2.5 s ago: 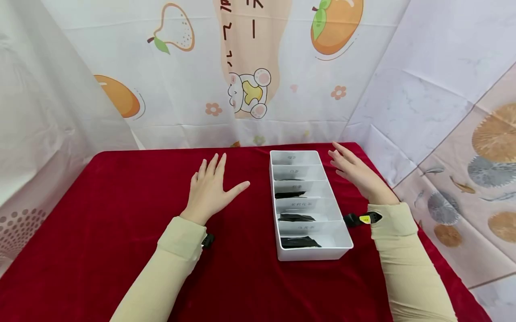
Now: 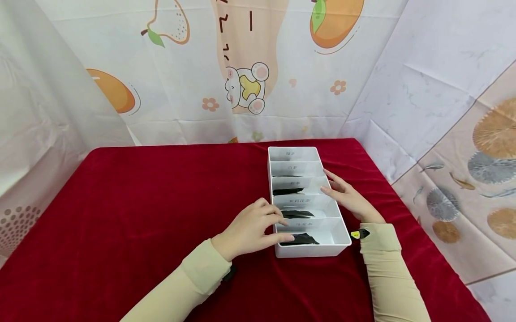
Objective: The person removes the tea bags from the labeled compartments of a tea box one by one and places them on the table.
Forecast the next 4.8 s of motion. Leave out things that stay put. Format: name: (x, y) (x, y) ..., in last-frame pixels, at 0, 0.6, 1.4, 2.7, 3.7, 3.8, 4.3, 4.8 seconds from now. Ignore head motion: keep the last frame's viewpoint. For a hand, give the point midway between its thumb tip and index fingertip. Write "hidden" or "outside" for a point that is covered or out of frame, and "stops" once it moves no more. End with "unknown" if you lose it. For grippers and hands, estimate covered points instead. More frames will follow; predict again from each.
dark tea bag with orange label: (302, 239) (300, 239) (297, 239) (285, 203) (251, 170) (249, 173) (246, 181) (245, 182)
left hand: (288, 237) (286, 242) (285, 236) (274, 188) (239, 157) (238, 160) (236, 168) (236, 169)

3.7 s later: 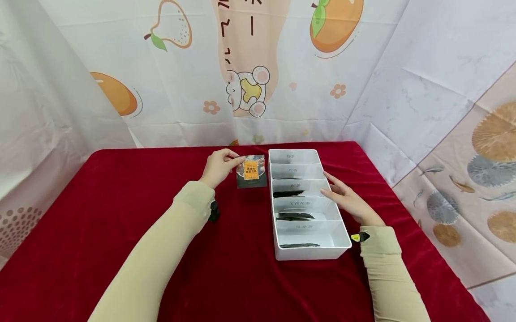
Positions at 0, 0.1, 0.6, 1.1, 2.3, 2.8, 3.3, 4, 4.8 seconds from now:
dark tea bag with orange label: (252, 172) (250, 174) (246, 182) (245, 183) (252, 184) stops
left hand: (240, 159) (239, 162) (237, 170) (236, 172) (244, 165) (260, 165) (283, 191) (292, 234) (297, 257)

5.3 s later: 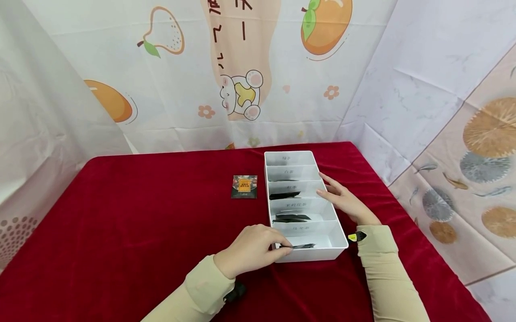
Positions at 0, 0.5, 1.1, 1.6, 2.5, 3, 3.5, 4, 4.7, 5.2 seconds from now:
dark tea bag with orange label: (298, 246) (300, 244) (291, 218) (262, 188) (239, 170) (234, 176) (229, 181) (226, 183) stops
left hand: (290, 255) (293, 247) (274, 215) (245, 181) (227, 160) (224, 166) (218, 173) (215, 177) (216, 176) (225, 166)

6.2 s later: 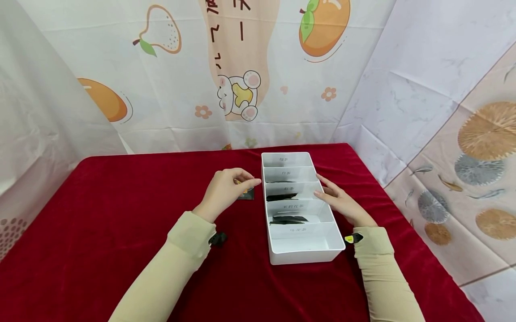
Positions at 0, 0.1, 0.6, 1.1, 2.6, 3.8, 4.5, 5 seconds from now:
dark tea bag with pale yellow-green label: (289, 219) (289, 219) (289, 219) (289, 219) (291, 214) (246, 183) (220, 180) (209, 179)
left hand: (255, 182) (258, 186) (272, 203) (281, 218) (281, 211) (227, 172) (203, 167) (195, 166)

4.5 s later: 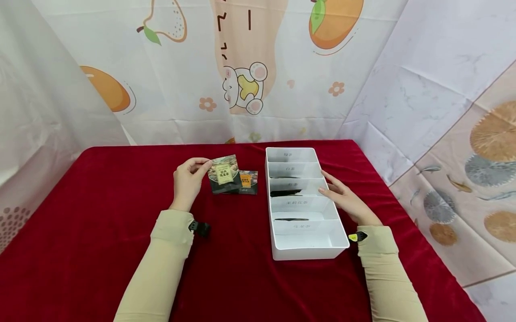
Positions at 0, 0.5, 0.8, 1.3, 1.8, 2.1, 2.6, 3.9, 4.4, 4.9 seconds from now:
dark tea bag with pale yellow-green label: (224, 174) (213, 173) (211, 176) (208, 178) stops
left hand: (207, 161) (199, 159) (198, 162) (195, 166) (192, 168) (193, 167) (205, 157) (269, 191) (285, 218) (284, 226)

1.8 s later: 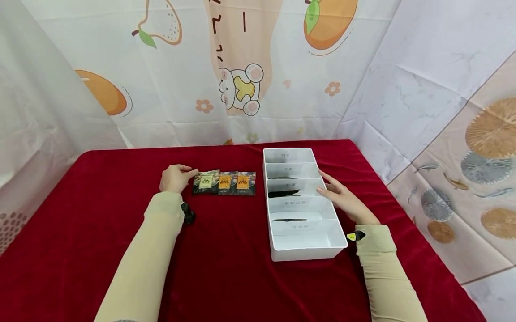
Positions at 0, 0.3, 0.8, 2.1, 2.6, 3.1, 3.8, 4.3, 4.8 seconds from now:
dark tea bag with pale yellow-green label: (289, 220) (289, 220) (289, 220) (289, 220) (294, 218) (292, 221) (289, 212) (265, 181) (226, 163)
left hand: (190, 170) (190, 169) (203, 159) (267, 192) (282, 219) (282, 227) (278, 210) (247, 178) (208, 154)

